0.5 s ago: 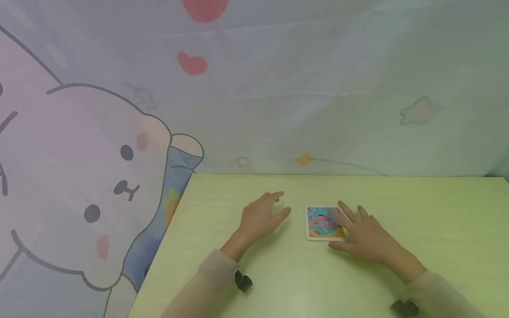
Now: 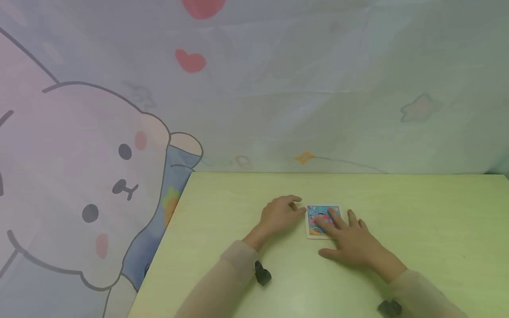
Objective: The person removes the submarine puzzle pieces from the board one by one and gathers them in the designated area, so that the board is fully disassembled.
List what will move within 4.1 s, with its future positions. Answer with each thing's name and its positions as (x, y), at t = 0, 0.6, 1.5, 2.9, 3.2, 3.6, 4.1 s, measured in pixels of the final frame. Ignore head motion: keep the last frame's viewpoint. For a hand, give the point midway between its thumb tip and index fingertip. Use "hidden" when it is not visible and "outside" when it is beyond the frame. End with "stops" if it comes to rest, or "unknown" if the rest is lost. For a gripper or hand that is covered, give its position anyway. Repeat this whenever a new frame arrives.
blue and purple corner puzzle piece: (312, 210) (313, 210) (315, 208) (263, 207) (263, 205) (263, 206) hidden
left hand: (299, 202) (305, 206) (306, 202) (258, 200) (257, 199) (256, 199) (267, 199)

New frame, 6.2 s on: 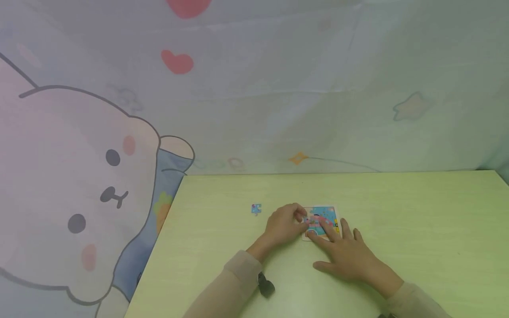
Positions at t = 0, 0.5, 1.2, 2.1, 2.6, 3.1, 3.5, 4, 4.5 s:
pink submarine tail puzzle piece: (309, 220) (311, 220) (290, 221) (258, 222) stops
left hand: (302, 217) (303, 216) (281, 213) (252, 215) (253, 214) (265, 212) (287, 218) (305, 223) (307, 223)

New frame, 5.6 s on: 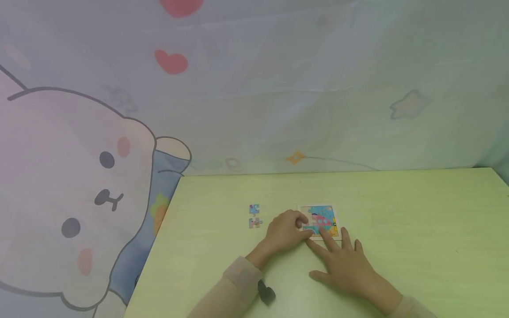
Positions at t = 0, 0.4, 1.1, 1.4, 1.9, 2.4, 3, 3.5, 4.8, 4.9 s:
orange and blue corner puzzle piece: (309, 230) (308, 228) (303, 228) (287, 229) (260, 236) (257, 237) (256, 238) hidden (254, 237) (254, 237)
left hand: (305, 223) (305, 223) (298, 220) (283, 220) (259, 225) (253, 227) (252, 228) (269, 218) (308, 209) (308, 209)

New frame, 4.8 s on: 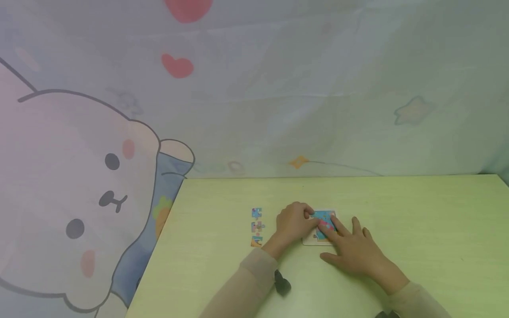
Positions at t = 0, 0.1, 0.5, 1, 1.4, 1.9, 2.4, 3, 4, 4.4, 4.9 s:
light blue periscope puzzle piece: (319, 215) (319, 215) (319, 215) (319, 214) (319, 214) (318, 212) (290, 209) (275, 210) stops
left hand: (311, 214) (311, 214) (311, 213) (311, 213) (310, 210) (309, 208) (283, 204) (269, 205) (282, 207) (301, 214) (315, 218)

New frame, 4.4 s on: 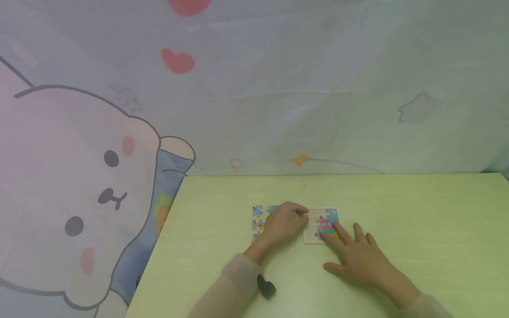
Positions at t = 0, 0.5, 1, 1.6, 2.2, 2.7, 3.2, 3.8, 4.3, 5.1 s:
pink submarine body puzzle piece: (323, 223) (324, 223) (324, 222) (324, 221) (324, 221) (324, 220) (309, 219) (278, 222) (277, 222) hidden
left hand: (303, 212) (316, 216) (318, 217) (318, 217) (318, 217) (320, 214) (303, 210) (273, 213) (272, 213) (278, 213)

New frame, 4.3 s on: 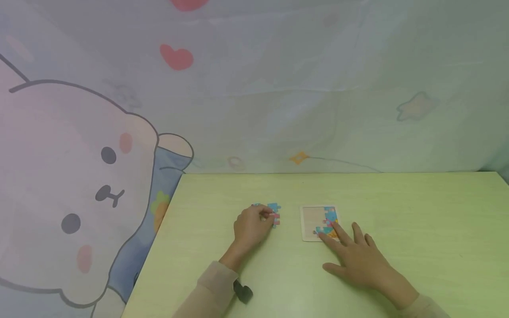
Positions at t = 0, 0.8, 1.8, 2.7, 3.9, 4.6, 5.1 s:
blue puzzle piece with orange edge: (321, 231) (321, 231) (322, 230) (322, 230) (279, 236) stops
left hand: (270, 211) (277, 211) (312, 225) (313, 224) (269, 228) (265, 227) (276, 220)

